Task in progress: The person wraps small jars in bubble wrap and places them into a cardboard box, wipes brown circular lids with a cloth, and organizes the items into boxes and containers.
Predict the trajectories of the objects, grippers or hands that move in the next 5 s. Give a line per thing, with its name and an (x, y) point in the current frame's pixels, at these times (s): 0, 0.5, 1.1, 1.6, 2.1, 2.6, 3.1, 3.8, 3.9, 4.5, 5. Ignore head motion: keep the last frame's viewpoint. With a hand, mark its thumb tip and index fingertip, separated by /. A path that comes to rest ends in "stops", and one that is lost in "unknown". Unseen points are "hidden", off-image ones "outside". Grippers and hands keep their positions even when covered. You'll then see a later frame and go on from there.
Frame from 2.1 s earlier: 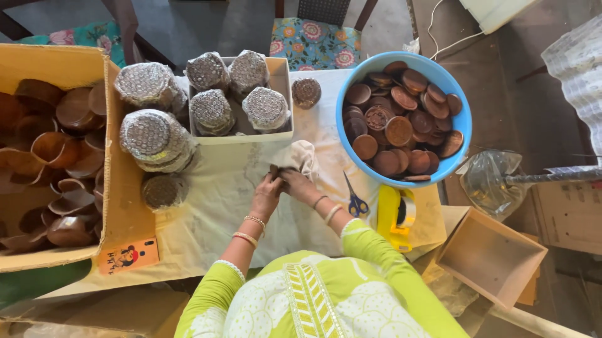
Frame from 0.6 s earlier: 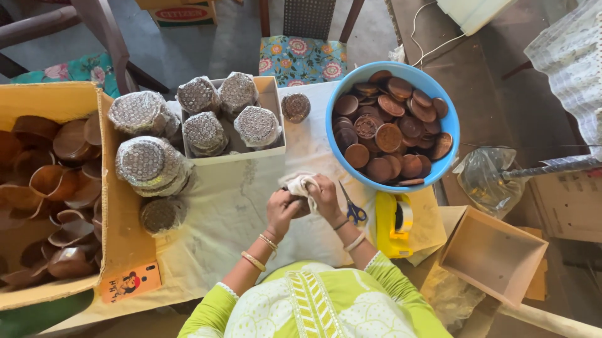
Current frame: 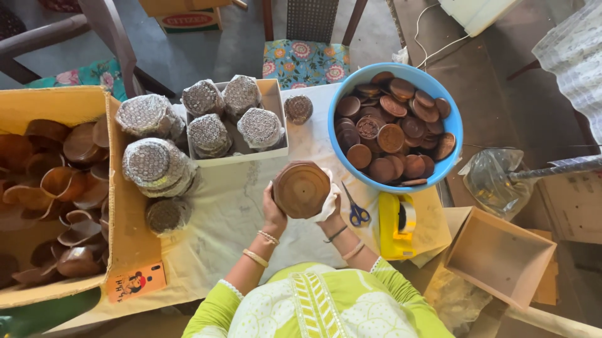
octagonal wooden jar: (302, 190) (303, 192) (302, 196) (309, 203) (302, 195) (314, 201) (304, 195) (300, 183) stops
white wiping cloth: (328, 201) (330, 202) (301, 189) (305, 196) (338, 205) (334, 196) (328, 218) (325, 224) (325, 223) (347, 198) (348, 202)
left hand: (268, 183)/(282, 178) (271, 183)/(283, 177) (296, 191)/(292, 173) (297, 193)/(294, 178) (282, 189)/(278, 177) (294, 190)/(292, 179) (283, 192)/(275, 184) (271, 189)/(257, 178) (271, 199)/(257, 186) (276, 227)/(267, 209) (271, 225)/(270, 214)
right hand: (329, 181)/(310, 173) (333, 179)/(319, 172) (304, 199)/(308, 182) (315, 202)/(309, 192) (359, 197)/(351, 189) (340, 193)/(323, 186) (330, 215)/(328, 222) (328, 225)/(335, 218) (328, 222)/(335, 214) (349, 210)/(351, 195) (351, 213)/(351, 200)

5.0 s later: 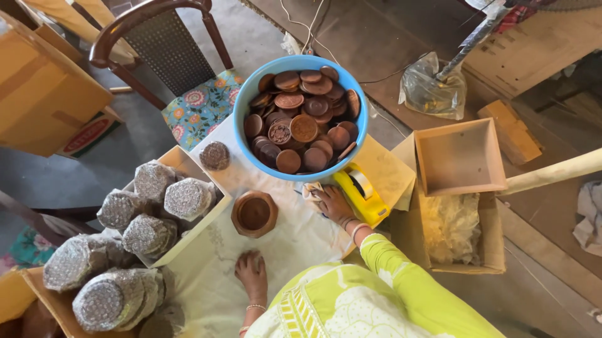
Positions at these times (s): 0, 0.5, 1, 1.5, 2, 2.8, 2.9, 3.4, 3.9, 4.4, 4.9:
dark round wooden lid: hidden hidden hidden hidden hidden (247, 210) (249, 213) (252, 212) (253, 214) (250, 221) (293, 224)
left hand: (262, 257)/(255, 249) (261, 182)/(262, 177) (260, 130)/(260, 123) (289, 152)/(285, 138) (304, 141)/(295, 115) (232, 210)/(230, 210) (236, 217)/(233, 215) (246, 215)/(241, 209) (261, 225)/(247, 207) (242, 213)/(234, 213) (293, 211)/(290, 208)

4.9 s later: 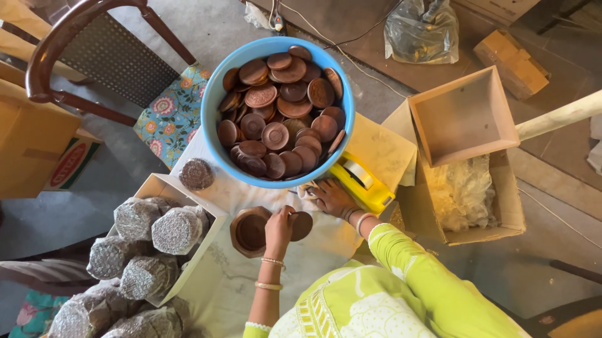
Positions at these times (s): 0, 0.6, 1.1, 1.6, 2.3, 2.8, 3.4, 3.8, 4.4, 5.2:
reddish round wooden lid: hidden hidden hidden (280, 117) (291, 220) (297, 226) stops
left hand: (295, 214)/(291, 212) (307, 144)/(300, 144) (294, 108)/(289, 100) (276, 124)/(266, 127) (284, 234)/(284, 223) (296, 249)/(293, 231) (291, 223)/(288, 210) (275, 132)/(276, 124) (283, 109)/(285, 115) (258, 114)/(247, 125)

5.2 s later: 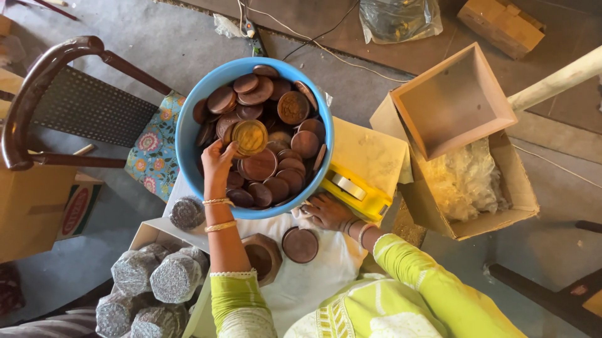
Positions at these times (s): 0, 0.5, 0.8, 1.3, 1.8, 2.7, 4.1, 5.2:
left hand: (234, 141)/(225, 153) (237, 152)/(218, 146) (297, 118)/(278, 100) (288, 126)/(289, 116) (226, 163)/(222, 158) (258, 130)/(261, 134) (234, 258)/(230, 257) (264, 256)/(240, 242)

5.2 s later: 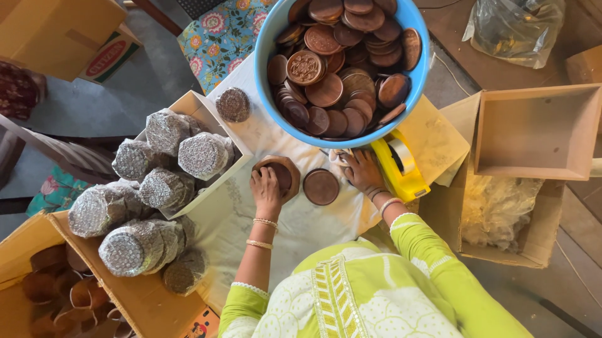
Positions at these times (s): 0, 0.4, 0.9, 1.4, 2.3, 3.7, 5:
octagonal wooden jar: (277, 180) (277, 180) (277, 180) (277, 180) (277, 180) (284, 200) (272, 206)
white wiping cloth: (338, 160) (340, 158) (340, 155) (341, 156) (340, 155) (345, 161) (299, 175)
brown round wooden lid: (275, 178) (276, 177) (277, 177) (280, 191) (281, 205) (287, 195) (285, 201)
left hand: (282, 190)/(268, 167) (275, 182)/(271, 164) (272, 179)/(273, 165) (277, 182)/(273, 179) (275, 196)/(278, 191) (293, 198)/(280, 181) (260, 192)/(258, 186)
right hand: (347, 168)/(342, 154) (347, 167)/(344, 154) (347, 166)/(344, 153) (349, 167)/(343, 152) (348, 165)/(343, 150) (351, 165)/(343, 155) (280, 194)/(275, 181)

